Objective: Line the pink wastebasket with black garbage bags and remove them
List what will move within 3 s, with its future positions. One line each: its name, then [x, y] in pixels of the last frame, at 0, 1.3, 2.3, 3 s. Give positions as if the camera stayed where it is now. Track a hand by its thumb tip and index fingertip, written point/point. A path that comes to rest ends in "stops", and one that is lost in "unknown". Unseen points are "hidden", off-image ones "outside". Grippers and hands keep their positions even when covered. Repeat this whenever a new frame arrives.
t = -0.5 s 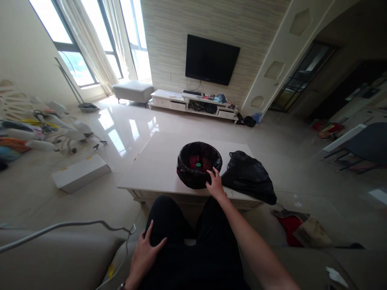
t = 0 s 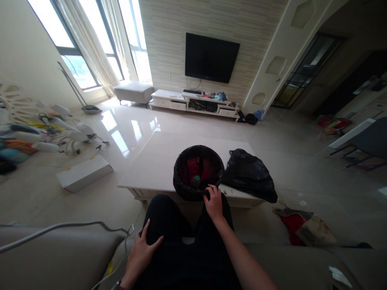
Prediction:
pink plastic wastebasket: [198, 173] [198, 181] stops
black garbage bag with red drawstring: [198, 172] [199, 178] stops
left hand: [160, 235]/[148, 222] [179, 221]/[178, 206] [181, 222]/[181, 208] [180, 223]/[181, 209]
right hand: [206, 194]/[204, 191] [209, 207]/[206, 201] stops

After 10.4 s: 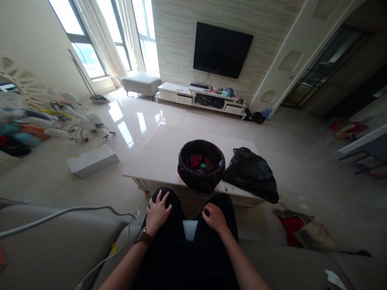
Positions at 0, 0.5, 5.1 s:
left hand: [169, 204]/[167, 193] [168, 207]/[167, 195] [173, 165]/[171, 166]

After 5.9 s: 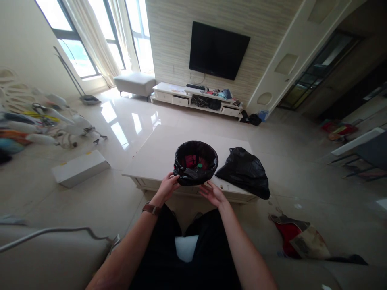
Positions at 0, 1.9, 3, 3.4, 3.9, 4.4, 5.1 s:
pink plastic wastebasket: [195, 165] [195, 165] [195, 165] [195, 165] [195, 165] [195, 165] [203, 177]
black garbage bag with red drawstring: [196, 163] [199, 160] [199, 157] [202, 156] [203, 157] [204, 158] [206, 160]
left hand: [181, 175]/[176, 175] [189, 173]/[185, 168] unknown
right hand: [207, 181]/[208, 182] [222, 167]/[226, 171] [219, 156]/[222, 156] [227, 149]/[226, 146] [228, 149]/[229, 149] [231, 133]/[232, 135] [235, 136]/[237, 138]

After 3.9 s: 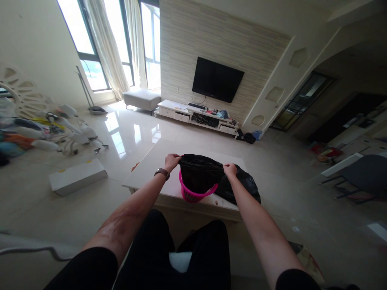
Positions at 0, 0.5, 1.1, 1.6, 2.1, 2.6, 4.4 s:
black garbage bag with red drawstring: [201, 172] [202, 174] [203, 175] [202, 167] [203, 167] [206, 164] [270, 161]
left hand: [182, 158]/[181, 158] [186, 155]/[185, 153] [191, 184]/[187, 180] [191, 175]/[187, 176] [182, 156]/[179, 155] [190, 142]/[189, 140] [278, 91]/[285, 56]
right hand: [223, 167]/[224, 166] [226, 152]/[227, 154] [230, 156]/[231, 158] [227, 159]/[229, 160] [229, 161]/[231, 160] [235, 146]/[240, 144] outside

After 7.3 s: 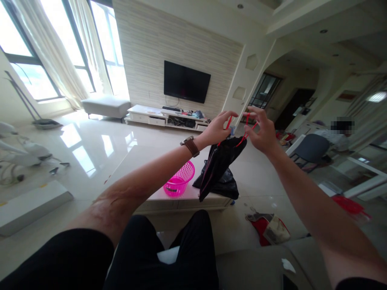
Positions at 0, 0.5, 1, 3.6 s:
black garbage bag with red drawstring: [219, 164] [220, 173] [217, 180] [117, 146]
left hand: [227, 129]/[240, 117] [224, 137]/[237, 131] [237, 133]/[247, 120] [113, 93]/[109, 104]
right hand: [243, 127]/[247, 107] [247, 124]/[250, 107] [251, 124]/[257, 112] [200, 277]/[200, 251]

